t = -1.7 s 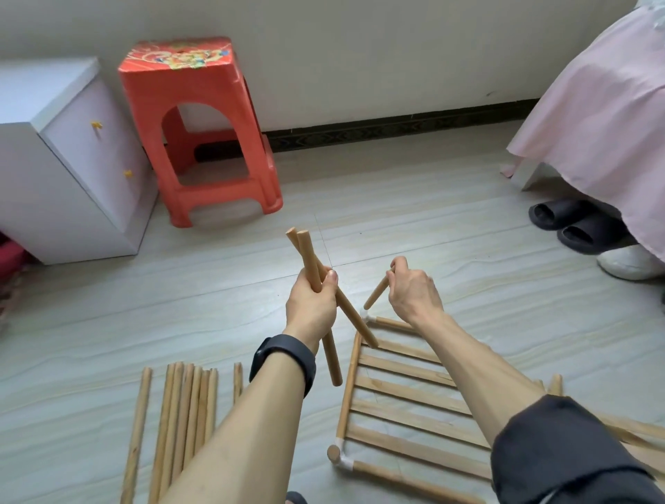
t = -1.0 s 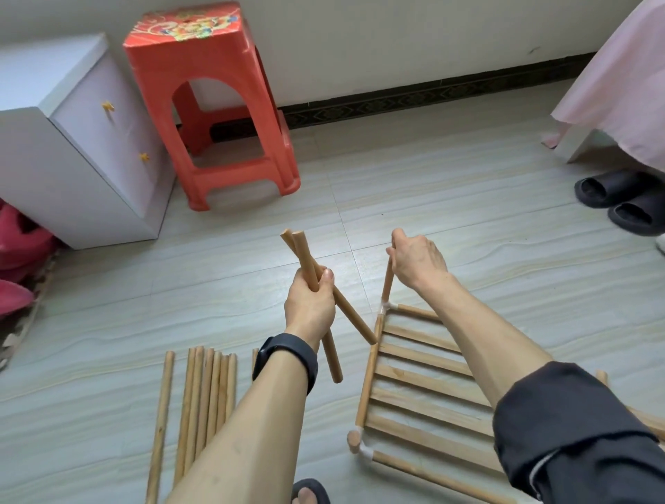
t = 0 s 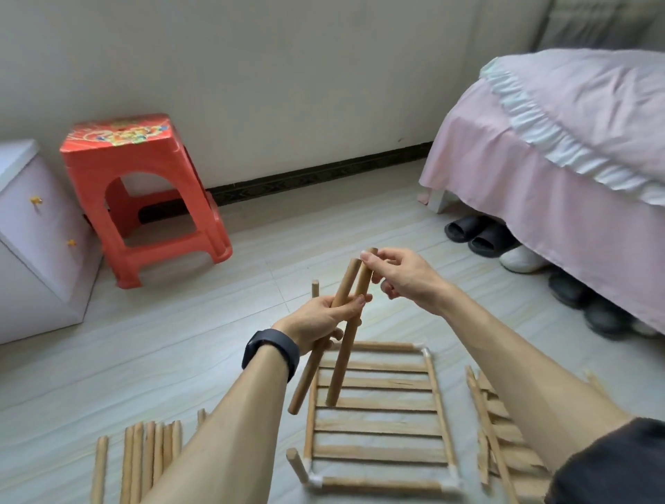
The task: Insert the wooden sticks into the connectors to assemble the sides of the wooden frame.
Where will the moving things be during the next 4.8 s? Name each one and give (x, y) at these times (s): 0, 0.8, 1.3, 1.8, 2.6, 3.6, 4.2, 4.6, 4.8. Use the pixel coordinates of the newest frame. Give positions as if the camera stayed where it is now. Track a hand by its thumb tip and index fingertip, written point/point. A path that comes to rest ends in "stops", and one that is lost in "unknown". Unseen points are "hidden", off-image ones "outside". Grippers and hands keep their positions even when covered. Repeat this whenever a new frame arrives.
round wooden stick: (351, 327) (451, 319) (434, 322) (425, 322) (437, 314) (446, 315) stops
round wooden stick: (324, 337) (383, 299) (380, 303) (369, 304) (381, 321) (447, 333) (509, 464) (503, 469) (495, 478)
left hand: (366, 292)/(371, 303) (386, 263)/(385, 263) (383, 270)/(382, 269) (372, 271)/(369, 270) (387, 289)/(384, 287) (447, 344)/(446, 337) (428, 475)/(422, 453) outside/(406, 477) outside/(406, 479)
right hand: (363, 254)/(366, 273) (460, 302)/(465, 307) (434, 309)/(438, 314) (420, 306)/(426, 311) (445, 293)/(450, 290) (453, 302)/(449, 325) (524, 448)/(537, 460) (508, 461)/(521, 467) (484, 470)/(494, 479)

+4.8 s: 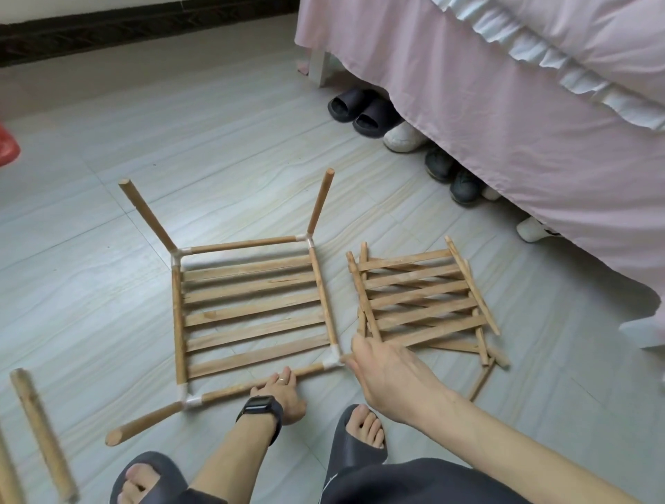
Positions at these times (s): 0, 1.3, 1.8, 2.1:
left hand: (303, 397)/(292, 367) (287, 406)/(292, 370) (289, 414)/(289, 374) (288, 408)/(286, 374)
right hand: (349, 354)/(359, 358) (370, 361)/(368, 358) (366, 360)/(365, 360) (364, 358)/(366, 358)

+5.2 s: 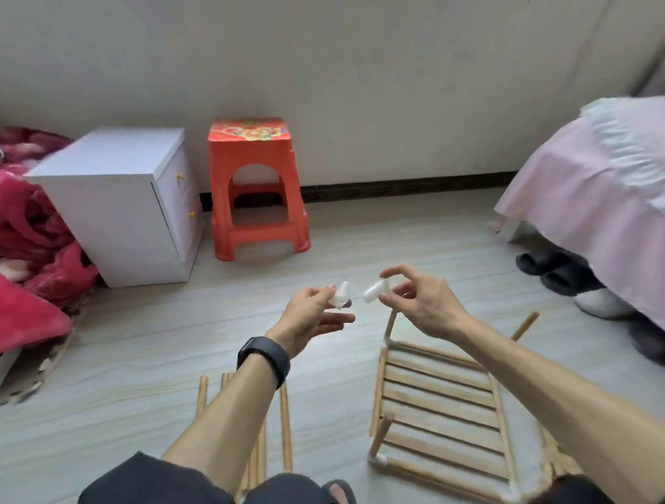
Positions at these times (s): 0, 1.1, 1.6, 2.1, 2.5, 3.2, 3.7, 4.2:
white plastic connector: (375, 291) (462, 298) (456, 304) (453, 297) (465, 282) (432, 263) (416, 266) (418, 270)
white plastic connector: (342, 295) (419, 324) (415, 321) (412, 321) (408, 283) (404, 288) (396, 292) (397, 301)
left hand: (334, 285)/(342, 297) (442, 294)/(439, 299) (439, 293)/(435, 292) (425, 292)/(427, 292) (414, 254)/(419, 265) (409, 275)/(412, 277) (403, 272)/(401, 276) (400, 286)/(405, 283)
right hand: (380, 294)/(378, 279) (453, 297)/(442, 287) (455, 295)/(439, 294) (453, 297)/(438, 293) (454, 277)/(450, 283) (420, 270)/(424, 264) (418, 271)/(418, 265) (418, 272)/(418, 264)

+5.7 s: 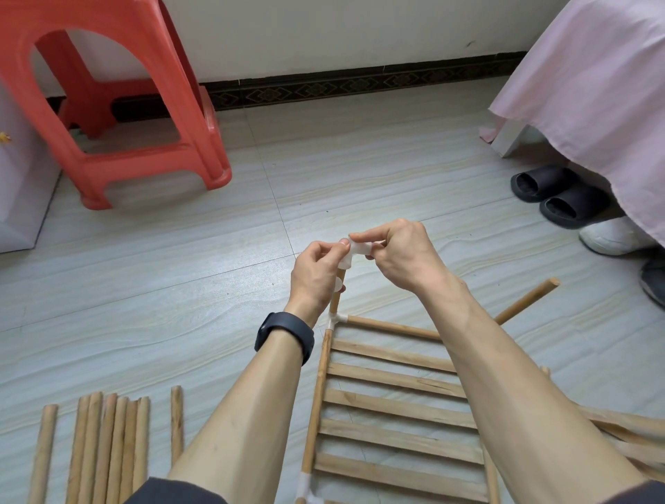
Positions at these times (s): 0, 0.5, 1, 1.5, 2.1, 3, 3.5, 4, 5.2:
white plastic connector: (338, 285) (338, 286) (342, 283) (367, 284) (427, 349) (398, 405) (345, 445) outside outside
left hand: (346, 240)/(343, 254) (343, 236)/(342, 256) (344, 238)/(342, 250) (372, 298)/(354, 267) outside/(469, 388) outside/(426, 450) outside outside outside
right hand: (380, 245)/(354, 237) (375, 242)/(348, 237) (382, 246)/(350, 237) (413, 308)/(401, 294) (519, 447)/(509, 400) outside/(432, 421) outside/(393, 492) outside outside

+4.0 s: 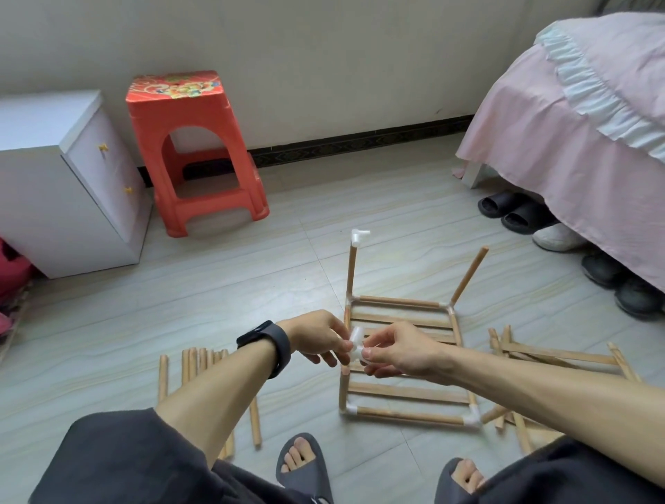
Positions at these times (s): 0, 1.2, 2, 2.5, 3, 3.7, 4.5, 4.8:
white plastic connector: (359, 345) (353, 364) (349, 354) (309, 311) stops
white plastic connector: hidden hidden hidden hidden (228, 494) (234, 480) (423, 210) (502, 236)
white plastic connector: hidden hidden hidden hidden outside (249, 420) (388, 219) (440, 275)
left hand: (354, 343)/(352, 344) (355, 366)/(345, 368) (352, 359)/(341, 359) (282, 309)/(283, 307) (197, 479)/(185, 474) (243, 478)/(233, 477) (417, 195)/(420, 194) (475, 234)/(470, 250)
right hand: (360, 352)/(362, 358) (358, 365)/(357, 372) (353, 358)/(351, 360) (343, 368)/(333, 352) (299, 314)/(294, 300) (297, 317)/(294, 300) (406, 236)/(418, 206) (481, 250)/(496, 221)

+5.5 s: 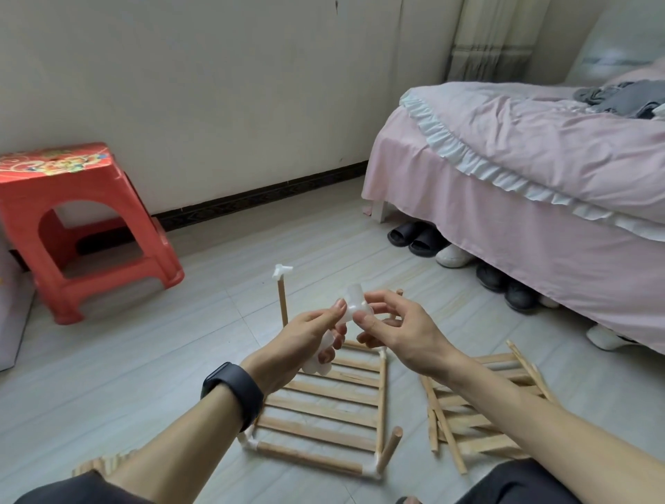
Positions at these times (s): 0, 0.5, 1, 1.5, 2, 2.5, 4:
white plastic connector: (354, 304) (349, 305) (385, 383) (395, 410) (400, 416) (396, 422) (396, 417)
white plastic connector: (319, 356) (314, 367) (331, 419) (352, 446) (353, 454) (353, 463) (347, 393)
left hand: (349, 299)/(352, 334) (350, 313)/(346, 326) (368, 387)/(374, 379) (390, 403)/(392, 418) (397, 417)/(390, 424) (396, 423)/(388, 428) (351, 372)/(364, 370)
right hand: (355, 313)/(356, 298) (357, 313)/(352, 311) (391, 377)/(390, 384) (397, 412)/(398, 418) (402, 420)/(404, 422) (399, 426)/(403, 430) (397, 377)/(399, 385)

